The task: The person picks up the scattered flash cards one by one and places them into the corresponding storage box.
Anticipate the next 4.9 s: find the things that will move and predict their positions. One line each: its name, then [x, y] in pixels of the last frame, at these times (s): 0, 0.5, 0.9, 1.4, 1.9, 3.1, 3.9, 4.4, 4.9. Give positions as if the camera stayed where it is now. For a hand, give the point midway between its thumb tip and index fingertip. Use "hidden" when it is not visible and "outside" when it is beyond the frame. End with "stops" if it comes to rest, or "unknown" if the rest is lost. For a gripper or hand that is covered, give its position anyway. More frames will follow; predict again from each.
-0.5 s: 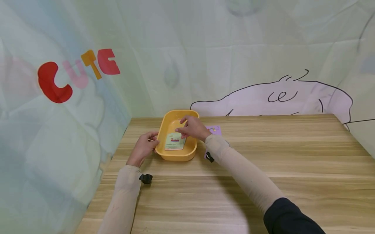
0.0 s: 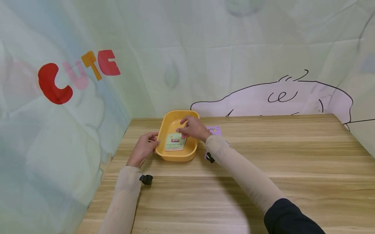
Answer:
right hand: [172, 127] [173, 126] [173, 124] [178, 125] [185, 126] [199, 134] [206, 141] [207, 145] [208, 149]

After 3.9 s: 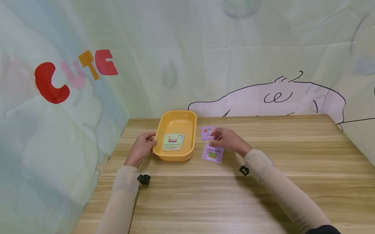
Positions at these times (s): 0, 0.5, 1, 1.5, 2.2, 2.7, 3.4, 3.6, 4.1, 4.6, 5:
right hand: [204, 140] [204, 144] [206, 148] [206, 149] [206, 149] [205, 149] [205, 147] [205, 147] [205, 146] stops

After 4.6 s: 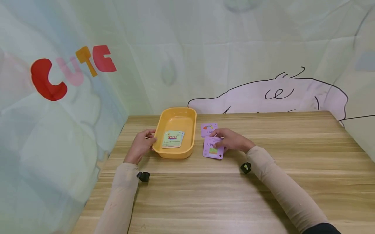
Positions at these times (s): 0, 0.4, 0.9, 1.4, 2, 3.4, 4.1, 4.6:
purple garden flash card: [213, 148] [214, 147] [215, 146] [214, 144] [213, 142] [205, 135] [203, 132] [197, 132]
right hand: [205, 142] [206, 142] [207, 140] [207, 139] [206, 137] [197, 130] [194, 127] [188, 127]

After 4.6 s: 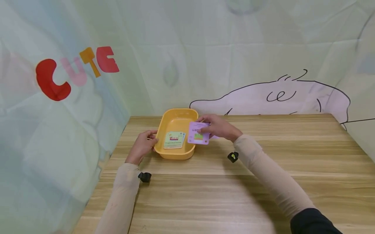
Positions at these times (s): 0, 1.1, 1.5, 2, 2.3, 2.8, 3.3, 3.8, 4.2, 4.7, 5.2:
purple garden flash card: [199, 133] [187, 131] [184, 131] [182, 131] [178, 133] [176, 133] stops
right hand: [190, 128] [179, 126] [176, 126] [174, 127] [170, 129] [168, 129] stops

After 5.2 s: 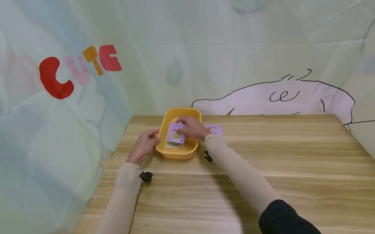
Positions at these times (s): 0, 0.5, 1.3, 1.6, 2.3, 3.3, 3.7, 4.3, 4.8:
purple garden flash card: [176, 133] [176, 133] [171, 141] [171, 141] [174, 145] stops
right hand: [169, 128] [169, 127] [169, 126] [169, 127] [174, 123] [200, 123] [209, 122] [210, 122] [209, 125]

